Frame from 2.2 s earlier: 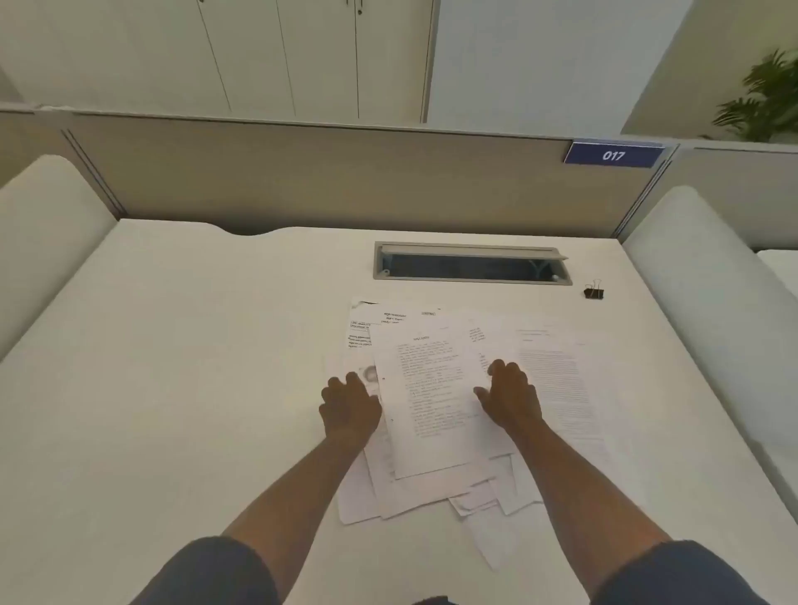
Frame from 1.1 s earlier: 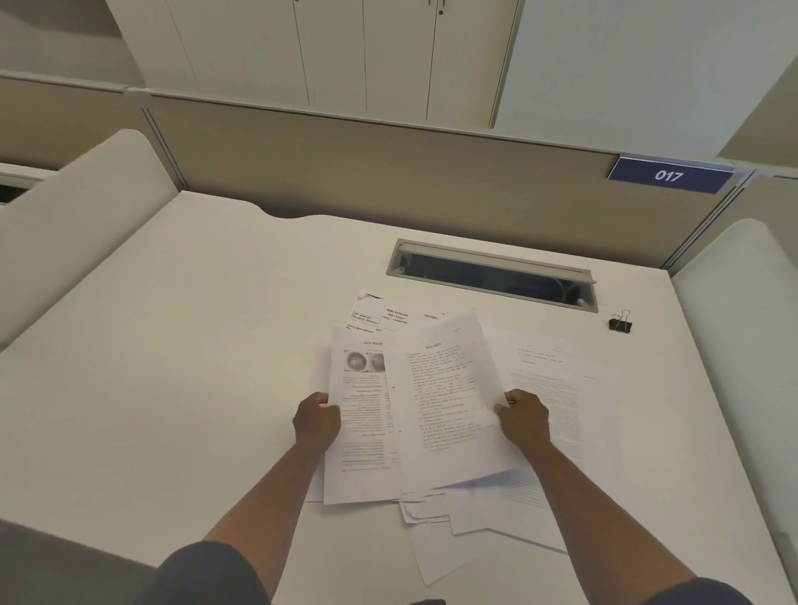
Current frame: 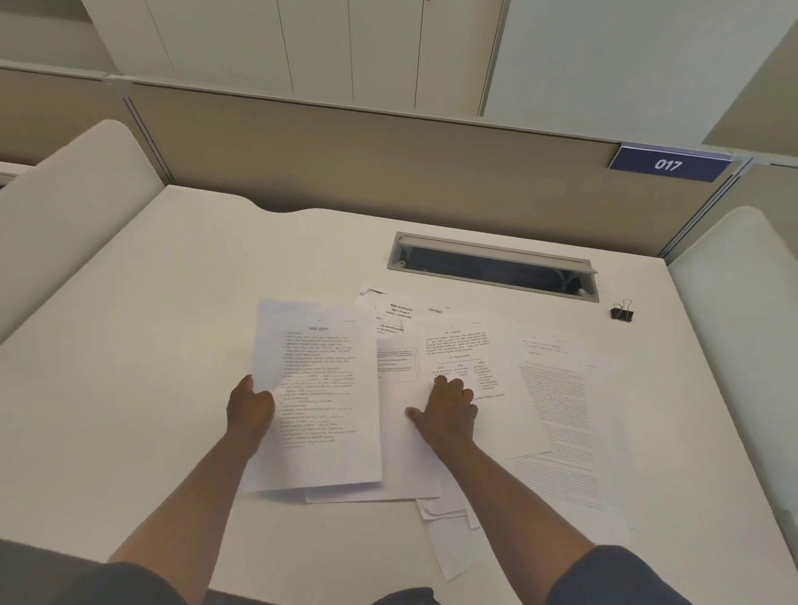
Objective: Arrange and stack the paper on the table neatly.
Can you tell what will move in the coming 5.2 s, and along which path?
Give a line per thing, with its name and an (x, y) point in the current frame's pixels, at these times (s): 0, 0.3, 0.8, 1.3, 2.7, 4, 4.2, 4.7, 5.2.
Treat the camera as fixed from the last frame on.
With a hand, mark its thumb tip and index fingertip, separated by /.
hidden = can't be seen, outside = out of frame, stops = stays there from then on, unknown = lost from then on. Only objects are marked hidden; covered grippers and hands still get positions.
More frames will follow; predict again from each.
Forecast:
paper stack with handwritten top sheet: (314, 392) (323, 396) (357, 395) (388, 401) (455, 395) (368, 360) (360, 349) (399, 335) (405, 323)
left hand: (262, 405)/(264, 383) (269, 407)/(264, 384) (312, 381)/(312, 385) (344, 392)/(347, 374) (407, 377)/(411, 366) (332, 360)/(325, 352) (320, 350)/(321, 335) (359, 353)/(363, 337) (364, 351)/(368, 335)
right hand: (409, 406)/(440, 386) (405, 410)/(439, 386) (429, 392)/(423, 387) (457, 388)/(444, 380) (510, 376)/(494, 378) (402, 353)/(416, 342) (407, 351)/(418, 344) (441, 338)/(471, 336) (487, 333)/(464, 334)

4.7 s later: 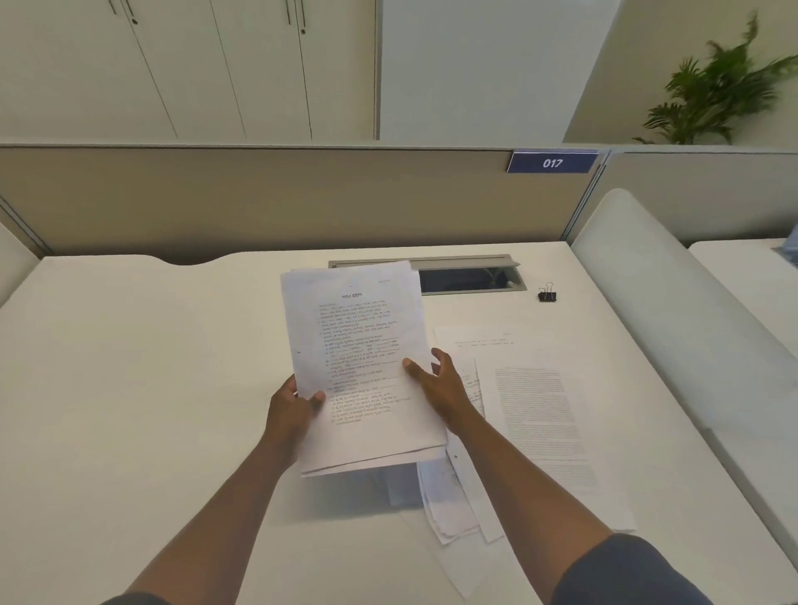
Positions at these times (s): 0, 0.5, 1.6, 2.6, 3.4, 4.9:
paper stack with handwritten top sheet: (362, 365) (370, 352) (439, 349) (397, 397) (394, 408) (385, 417)
left hand: (325, 395)/(325, 377) (330, 392)/(330, 374) (398, 374)/(396, 376) (365, 401)/(353, 392) (356, 413)/(351, 401) (343, 408)/(349, 399)
right hand: (405, 359)/(431, 349) (448, 343)/(425, 349) (473, 357)/(466, 343) (567, 421)/(586, 409) (529, 424)/(542, 394) (444, 373)/(427, 386)

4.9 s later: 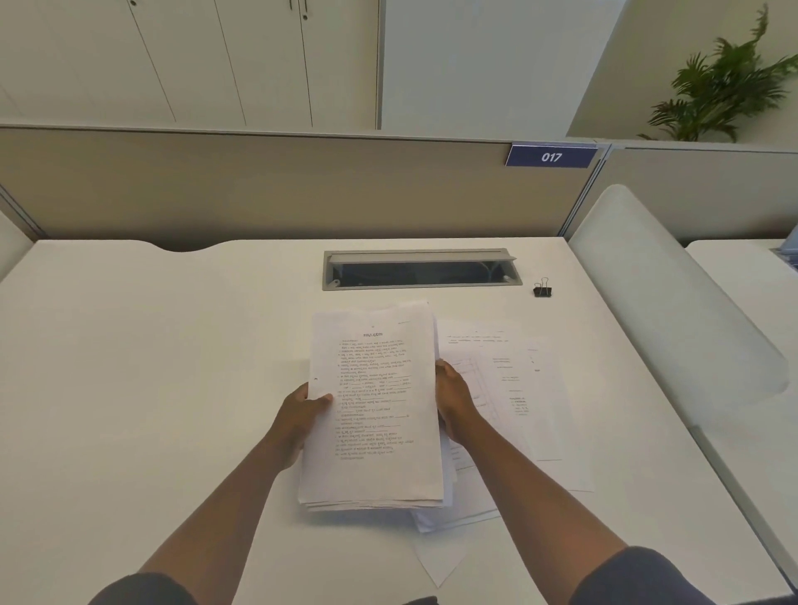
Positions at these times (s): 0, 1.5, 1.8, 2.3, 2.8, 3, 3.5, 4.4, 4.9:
paper stack with handwritten top sheet: (373, 407) (274, 425) stops
paper stack with printed worksheet on top: (499, 412) (452, 418) (440, 419) (407, 409) (405, 408) (406, 408) (419, 401) (475, 400) (507, 378)
left hand: (333, 397)/(339, 388) (369, 400)/(357, 399) (394, 406)/(369, 400) (348, 404)/(341, 381) (345, 408)/(339, 387) (346, 406)/(337, 385) (354, 395)/(343, 381) (422, 389)/(426, 381) (462, 383)/(446, 367)
right hand: (434, 365)/(416, 376) (490, 395)/(492, 389) (468, 398)/(470, 395) (510, 410)/(544, 397) (540, 414)/(556, 416) (535, 415)/(552, 411) (549, 395)/(549, 384) (518, 381)/(512, 375) (554, 362)/(535, 366)

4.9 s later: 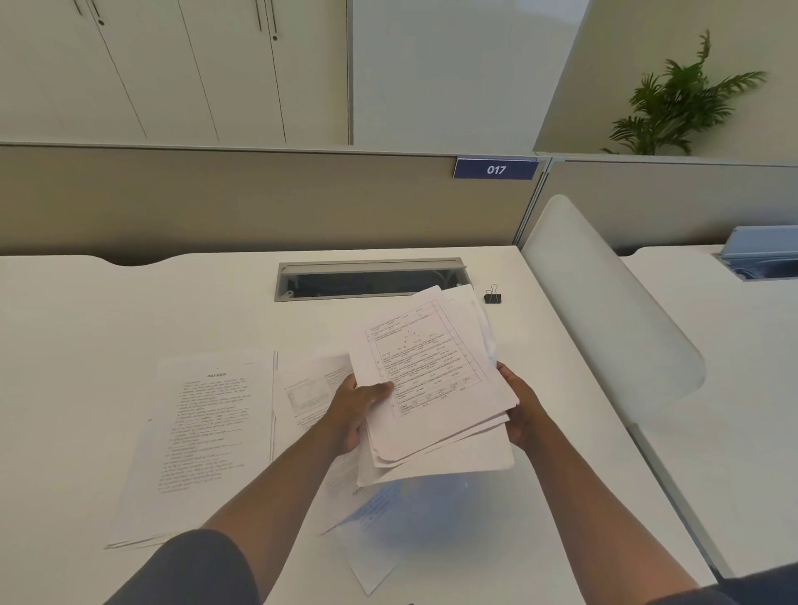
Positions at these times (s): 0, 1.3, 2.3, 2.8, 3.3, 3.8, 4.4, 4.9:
paper stack with printed worksheet on top: (430, 380) (359, 367) (315, 348) (260, 377) (254, 403) (246, 402) (317, 401) (309, 410)
left hand: (396, 387)/(386, 373) (319, 362)/(312, 352) (270, 362)/(266, 355) (211, 387)/(204, 371) (205, 409)/(202, 391) (192, 407)/(192, 390) (269, 398)/(272, 386) (274, 404)/(270, 394)
right hand: (483, 364)/(468, 369) (400, 348)/(398, 337) (359, 340)/(362, 337) (362, 419)/(389, 391) (393, 409)/(411, 399) (426, 386)/(424, 382) (398, 384)/(387, 374) (365, 388)/(353, 384)

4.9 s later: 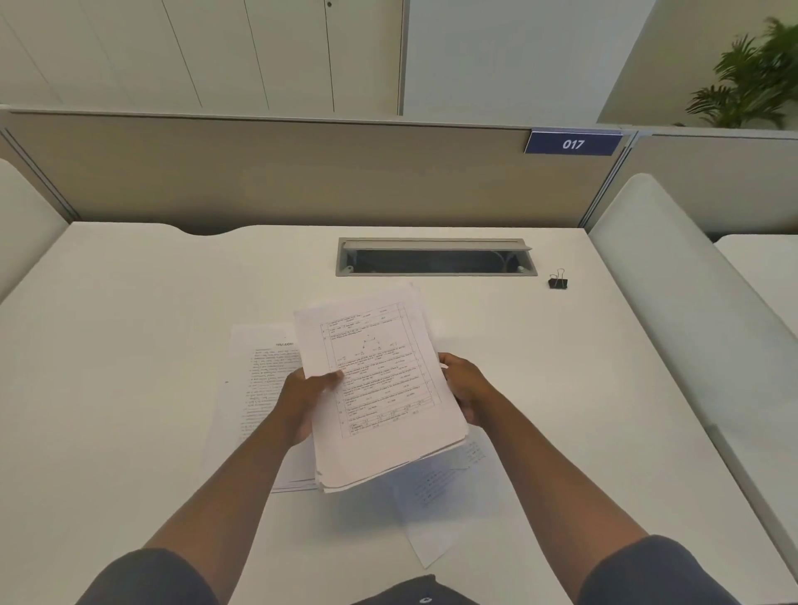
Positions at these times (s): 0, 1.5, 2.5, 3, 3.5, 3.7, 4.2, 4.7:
paper stack with printed worksheet on top: (378, 384) (401, 381) (497, 385) (499, 385) (464, 391) (454, 390) (446, 360) (448, 336)
left hand: (345, 376)/(341, 366) (356, 362)/(355, 353) (417, 430)/(375, 393) (411, 417)/(361, 396) (388, 376)/(396, 378) (414, 368)/(413, 366) (403, 355)/(400, 340) (403, 325)/(392, 311)
right hand: (433, 368)/(420, 363) (483, 368)/(469, 351) (531, 371)/(526, 351) (534, 373)/(528, 353) (500, 379)/(495, 359) (486, 376)/(481, 357) (480, 349)/(474, 329) (495, 312)/(503, 298)

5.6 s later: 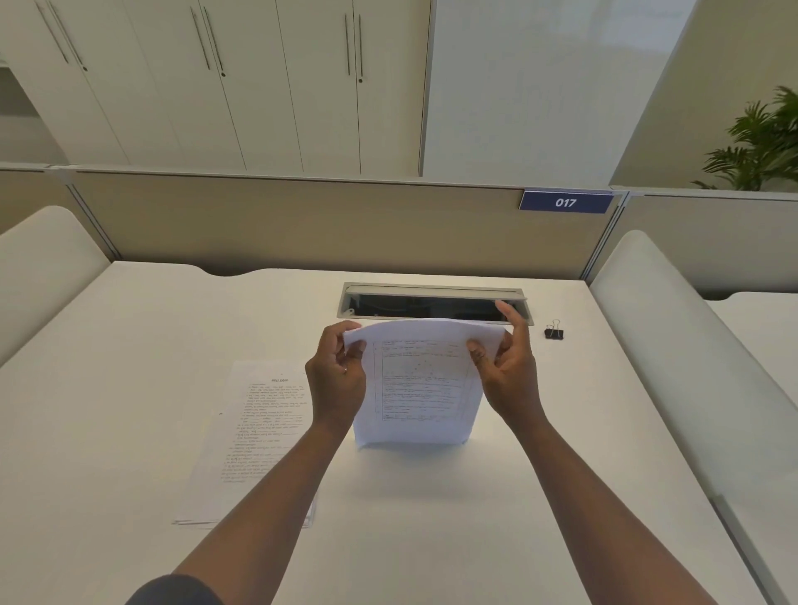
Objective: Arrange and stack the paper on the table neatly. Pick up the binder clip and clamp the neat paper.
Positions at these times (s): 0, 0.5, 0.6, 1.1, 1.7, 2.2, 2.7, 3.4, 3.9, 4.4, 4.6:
paper stack with handwritten top sheet: (256, 438) (256, 438) (256, 438) (256, 438) (256, 438) (256, 438) (247, 526) hidden hidden hidden hidden
paper stack with printed worksheet on top: (419, 380) (419, 388) (420, 388) (413, 372) (285, 421) (267, 435) (265, 431) (349, 375) (412, 358) (415, 361) (414, 366)
left hand: (362, 341)/(357, 327) (372, 380)/(375, 370) (371, 391)/(378, 388) (352, 397)/(359, 379) (224, 423)/(223, 407) (223, 432)/(209, 427) (219, 426)/(227, 422) (301, 382)/(307, 368) (361, 367)/(365, 355) (366, 332)/(346, 278) (360, 333)/(362, 301)
right hand: (471, 341)/(494, 306) (458, 381)/(452, 371) (458, 383)/(451, 374) (451, 382)/(448, 365) (327, 415)/(326, 419) (316, 424)/(315, 421) (319, 426)/(320, 421) (396, 367)/(392, 365) (463, 363)/(459, 358) (464, 326)/(486, 286) (464, 329)/(468, 305)

